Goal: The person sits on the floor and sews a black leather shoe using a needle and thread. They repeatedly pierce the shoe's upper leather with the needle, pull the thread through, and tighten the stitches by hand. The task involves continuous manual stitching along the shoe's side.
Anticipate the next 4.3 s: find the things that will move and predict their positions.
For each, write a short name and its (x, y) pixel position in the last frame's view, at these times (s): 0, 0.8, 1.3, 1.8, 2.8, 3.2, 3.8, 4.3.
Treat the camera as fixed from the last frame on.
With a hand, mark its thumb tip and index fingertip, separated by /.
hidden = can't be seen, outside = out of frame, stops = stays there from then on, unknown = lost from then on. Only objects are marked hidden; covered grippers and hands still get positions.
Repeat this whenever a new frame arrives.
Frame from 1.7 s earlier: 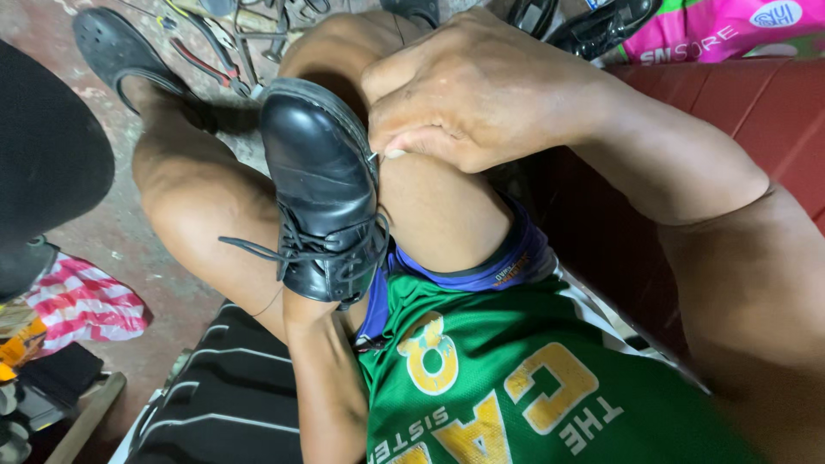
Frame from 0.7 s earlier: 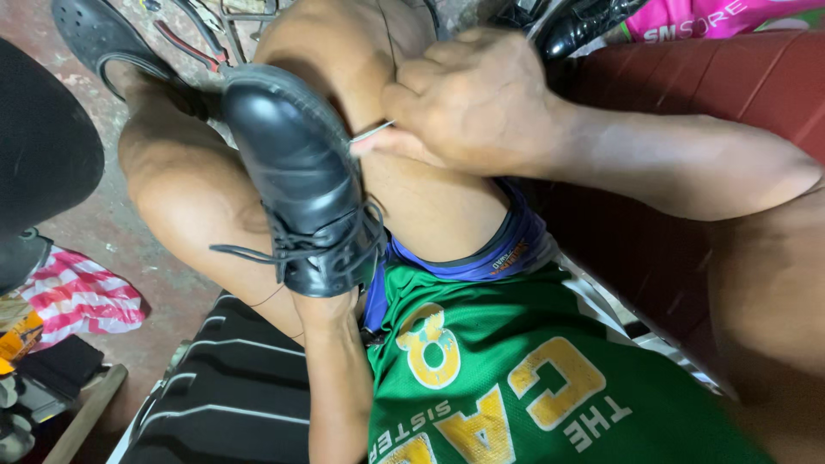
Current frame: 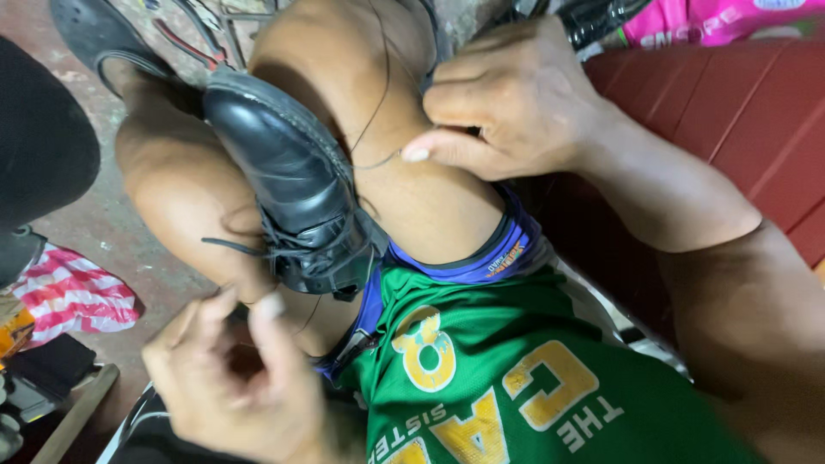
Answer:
wooden-handled stitching awl: (415, 103) (397, 124) (384, 139) hidden hidden (419, 149) (423, 130) (432, 133)
black sewing thread: (371, 116) (388, 100) (382, 95) (363, 144) (352, 130) (359, 163) (382, 174) (368, 158)
left hand: (271, 289)/(244, 287) (382, 164)/(377, 164) (375, 182)/(370, 178) (293, 181)/(275, 180) (220, 219)/(199, 211) (324, 185)/(317, 168) (363, 174)/(347, 175) (310, 209)/(244, 150)
right hand: (410, 157)/(469, 118) (399, 172)/(447, 133) (406, 154)/(437, 129) (380, 159)/(392, 143) (395, 162)/(399, 142) (393, 196)/(395, 187) (405, 161)/(404, 169) (385, 163)/(389, 148)

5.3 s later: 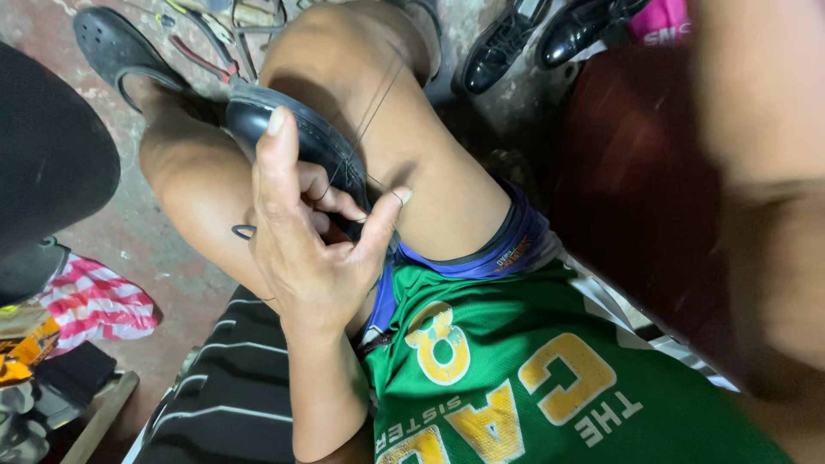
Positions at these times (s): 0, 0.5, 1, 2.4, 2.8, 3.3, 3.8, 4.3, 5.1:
black leather lace-up shoe: (309, 148) (309, 148) (309, 148) (312, 186) (317, 176) (323, 182) (312, 185) (308, 183) (325, 179)
wooden-handled stitching awl: hidden hidden (439, 120) (387, 131) (397, 129) (397, 134) (418, 145) (407, 133) (363, 143)
black sewing thread: (374, 113) (376, 113) (382, 136) (302, 286) (304, 277) (314, 291) (373, 123) (373, 144) (302, 284)
left hand: (401, 193)/(276, 122) (391, 179)/(244, 119) (258, 308)/(184, 297) (361, 255)/(359, 239) (374, 267)/(378, 251) (363, 241)/(376, 239) (347, 244)/(343, 234) (353, 246)/(337, 216) (379, 223)/(368, 199)
right hand: (456, 94)/(451, 64) (463, 82)/(444, 47) (421, 123)/(382, 80) (343, 183)/(322, 94) (354, 183)/(329, 96) (351, 183)/(332, 96) (390, 211)/(341, 85) (360, 172)/(378, 163) (309, 149)/(338, 150)

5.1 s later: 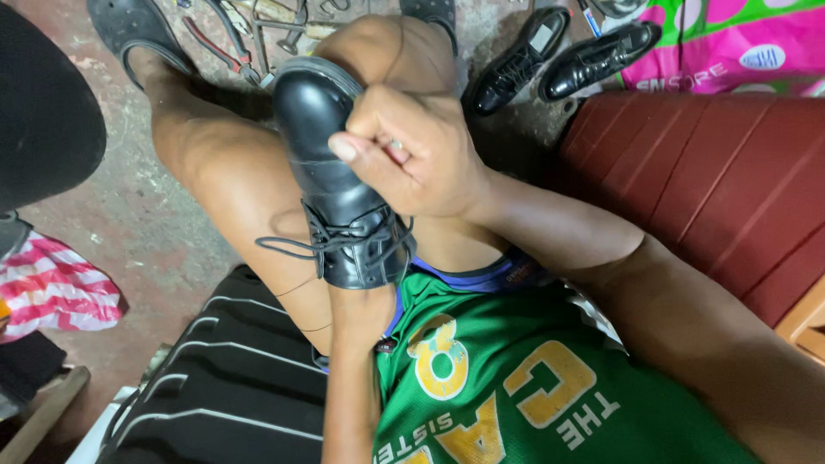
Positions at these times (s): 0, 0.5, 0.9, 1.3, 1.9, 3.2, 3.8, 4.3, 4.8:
black leather lace-up shoe: (338, 180) (336, 185) (329, 191) (327, 192) (335, 192) (348, 193) (370, 178) (364, 178) (351, 174)
wooden-handled stitching awl: (394, 146) (395, 139) (395, 135) (391, 127) hidden (420, 126) (471, 107) (476, 119) (449, 125)
black sewing thread: (299, 286) (413, 110) (370, 70) (370, 70) (370, 70) (370, 70) (367, 199) (364, 295) (296, 297)
left hand: (381, 232)/(371, 207) (364, 228)/(359, 207) (371, 227)/(370, 208) (373, 231)/(372, 212) (379, 234)/(380, 215) (396, 255)/(406, 232) (331, 288)/(308, 280) (332, 305)/(340, 299) (363, 235)/(365, 221)
right hand: (341, 145)/(367, 150) (512, 43)/(475, 63) (438, 152)/(413, 124) (434, 153)/(399, 116) (437, 156)/(396, 123) (402, 142)/(404, 133) (433, 120)/(441, 121) (443, 139)/(434, 132) (430, 142)/(424, 133)

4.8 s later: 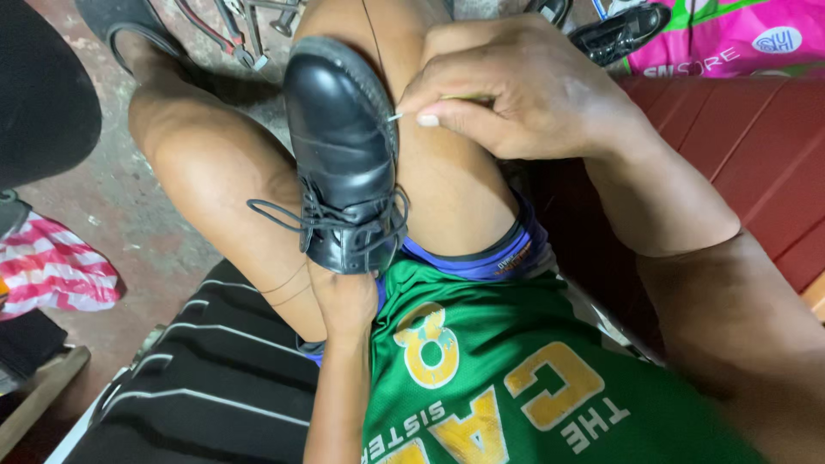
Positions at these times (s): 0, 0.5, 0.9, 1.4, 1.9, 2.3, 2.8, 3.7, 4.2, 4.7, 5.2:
black leather lace-up shoe: (344, 157) (340, 159) (326, 157) (330, 151) (326, 143) (330, 146) (327, 150) (395, 76) stops
wooden-handled stitching awl: (445, 101) (463, 80) (399, 117) (400, 112) (394, 101) (415, 99) (436, 96) hidden hidden (447, 105) (454, 121)
black sewing thread: (286, 286) (263, 292) (248, 288) (244, 285) (253, 274) (265, 274) (369, 61) (368, 37) (385, 32) (389, 116) (373, 137)
left hand: (357, 222)/(359, 208) (340, 209)/(343, 194) (320, 213)/(323, 196) (321, 200)/(322, 179) (318, 193)/(315, 168) (334, 204)/(317, 170) (331, 208)/(320, 175) (439, 137)/(434, 122) (428, 146)/(435, 134) (389, 142)/(380, 148) (370, 140)/(363, 137)
right hand: (425, 119)/(418, 110) (430, 112)/(414, 107) (419, 117)/(412, 110) (423, 117)/(408, 102) (421, 116)/(419, 103) (420, 125)/(424, 109) (419, 130)/(483, 89) (444, 140)/(501, 110) (455, 143)/(500, 113) (451, 124)/(474, 103) (401, 140)/(406, 133)

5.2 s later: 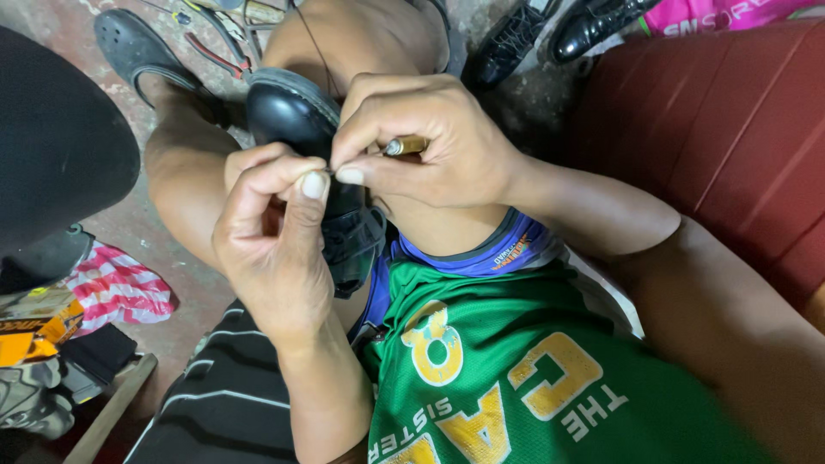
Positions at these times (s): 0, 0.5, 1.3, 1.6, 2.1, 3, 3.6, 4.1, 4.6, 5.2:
wooden-handled stitching awl: (401, 147) (404, 146) (393, 142) (399, 147) (438, 131) (410, 138) (397, 150) (387, 165) (397, 155) (400, 148)
black sewing thread: (330, 170) (338, 166) (354, 149) (353, 159) (354, 163) (325, 154) (316, 163) (318, 165) (319, 169) (330, 162)
left hand: (323, 176)/(318, 173) (328, 170)/(326, 175) (341, 163)/(319, 164) (341, 171)/(301, 166) (263, 199)/(227, 168) (265, 176)/(258, 160) (303, 169)/(300, 177) (313, 169)/(303, 171) (314, 172)/(313, 177) (318, 175)/(308, 179)
right hand: (350, 174)/(352, 167) (358, 171)/(361, 163) (371, 138)/(379, 123) (362, 138)/(375, 132) (390, 164)/(402, 155) (343, 166)/(343, 153) (336, 171)/(338, 157) (339, 169)/(342, 159) (338, 174)/(339, 158) (348, 152)/(357, 139)

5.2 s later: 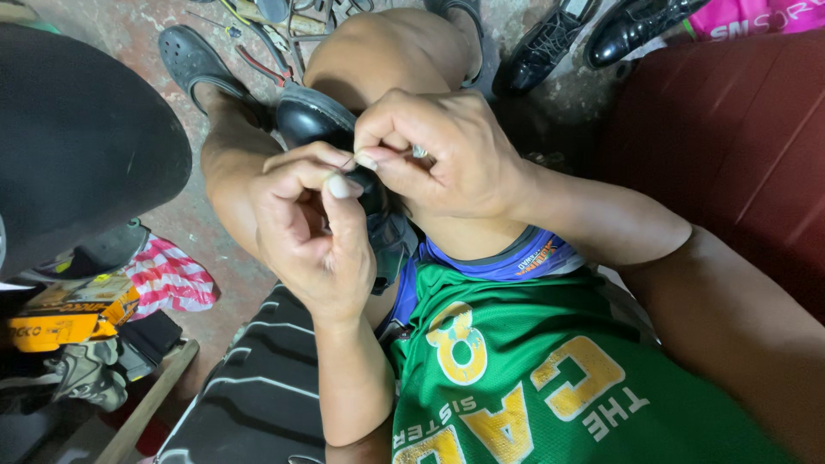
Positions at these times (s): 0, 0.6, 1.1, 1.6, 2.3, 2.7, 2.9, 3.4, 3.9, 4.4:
black leather lace-up shoe: (322, 134) (322, 134) (322, 134) (322, 134) (322, 134) (322, 134) (322, 134) (331, 214) (324, 237) (315, 227)
wooden-handled stitching awl: (419, 152) (492, 119) (504, 137) hidden hidden hidden (428, 129) (428, 116) (402, 129) (395, 116)
black sewing thread: (351, 164) (395, 154) (415, 184) (402, 186) (380, 144) (375, 65) (364, 125) (356, 272) (365, 268) (321, 294)
left hand: (339, 176)/(330, 180) (294, 180)/(254, 140) (405, 182)/(356, 116) (433, 184)/(293, 134) (407, 177)/(248, 135) (337, 211)/(267, 177) (287, 296)/(238, 266) (330, 287)/(341, 323) (321, 327)/(329, 344) (367, 302)/(346, 279)
right hand: (368, 155)/(377, 143) (461, 146)/(468, 131) (444, 175)/(452, 169) (437, 94)/(427, 64) (461, 37)/(440, 7) (401, 137)/(371, 109) (407, 152)/(381, 92) (373, 159)/(355, 84) (351, 160)/(372, 110) (346, 159)/(395, 132)

